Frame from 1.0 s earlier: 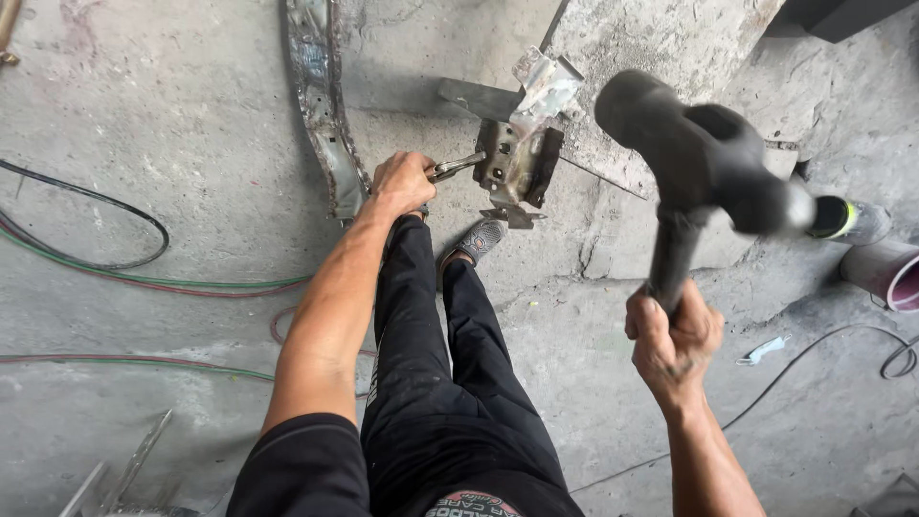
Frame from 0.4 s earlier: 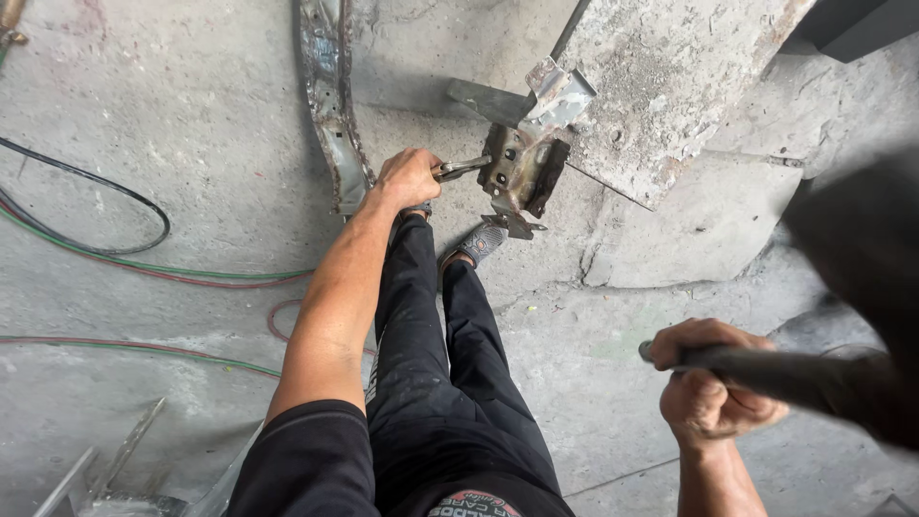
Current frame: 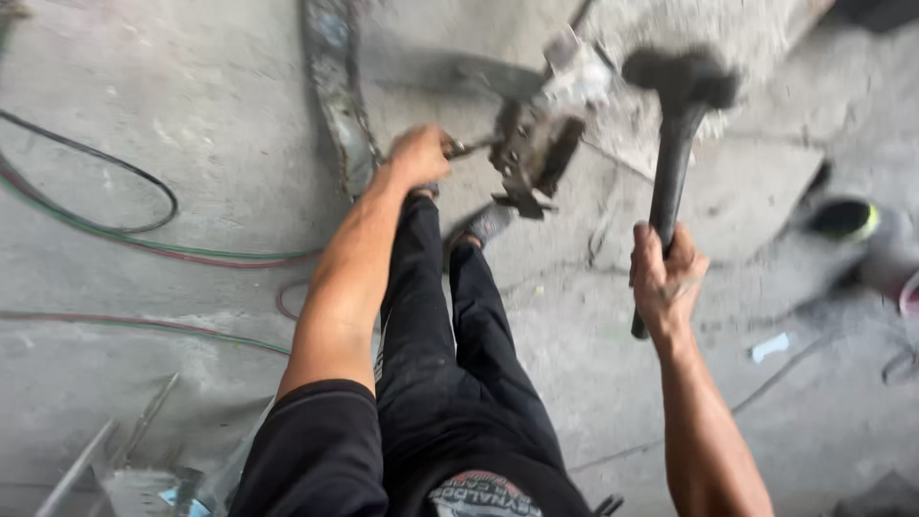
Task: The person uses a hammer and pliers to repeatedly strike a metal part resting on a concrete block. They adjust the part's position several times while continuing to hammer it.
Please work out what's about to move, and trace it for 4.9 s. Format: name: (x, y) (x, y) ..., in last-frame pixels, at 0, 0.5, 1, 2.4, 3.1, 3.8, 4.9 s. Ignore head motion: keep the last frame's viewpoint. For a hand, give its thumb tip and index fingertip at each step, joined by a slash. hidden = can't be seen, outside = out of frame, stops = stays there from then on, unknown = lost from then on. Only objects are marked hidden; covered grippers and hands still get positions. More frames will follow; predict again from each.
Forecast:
ball-peen hammer: (673, 155) (645, 220) (638, 214) (608, 221) (604, 218) (629, 175) (625, 196)
metal pliers: (465, 148) (467, 149) (469, 154) (469, 162) (466, 163) stops
rusty sheet-metal bracket: (541, 138) (541, 136) (538, 135) (533, 139) (531, 139) (527, 151) (530, 149)
left hand: (444, 158)/(453, 145) (440, 169)/(451, 159) (443, 177)/(448, 168) (457, 185)/(456, 175) (456, 187)/(453, 176) stops
right hand: (638, 229)/(642, 248) (626, 272)/(627, 301) (613, 260)/(610, 283) (578, 271)/(585, 283) (579, 266)/(584, 287) (620, 248)/(619, 272) (597, 238)/(603, 257)

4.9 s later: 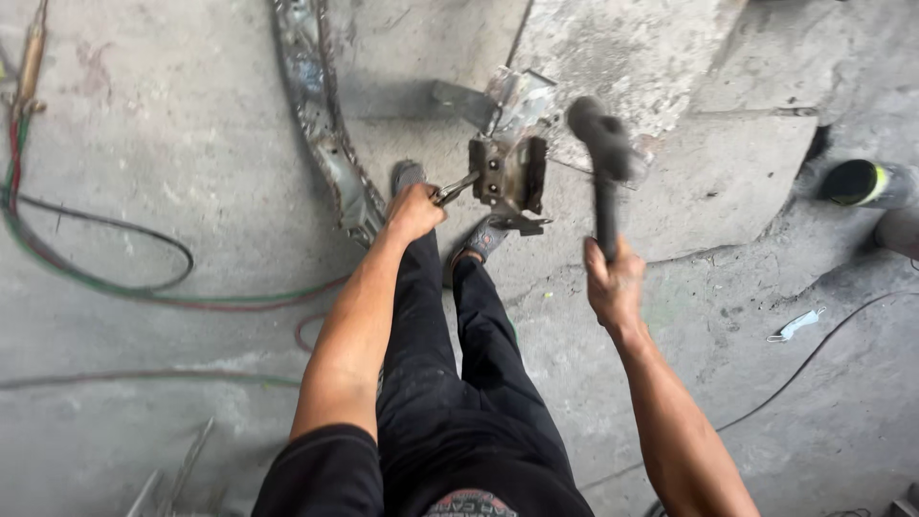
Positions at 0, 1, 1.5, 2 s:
ball-peen hammer: (606, 194) (583, 158) (617, 147) (624, 130)
right hand: (584, 238)/(595, 256) (582, 213)/(595, 237) (619, 214)/(617, 241) (624, 208)/(621, 236)

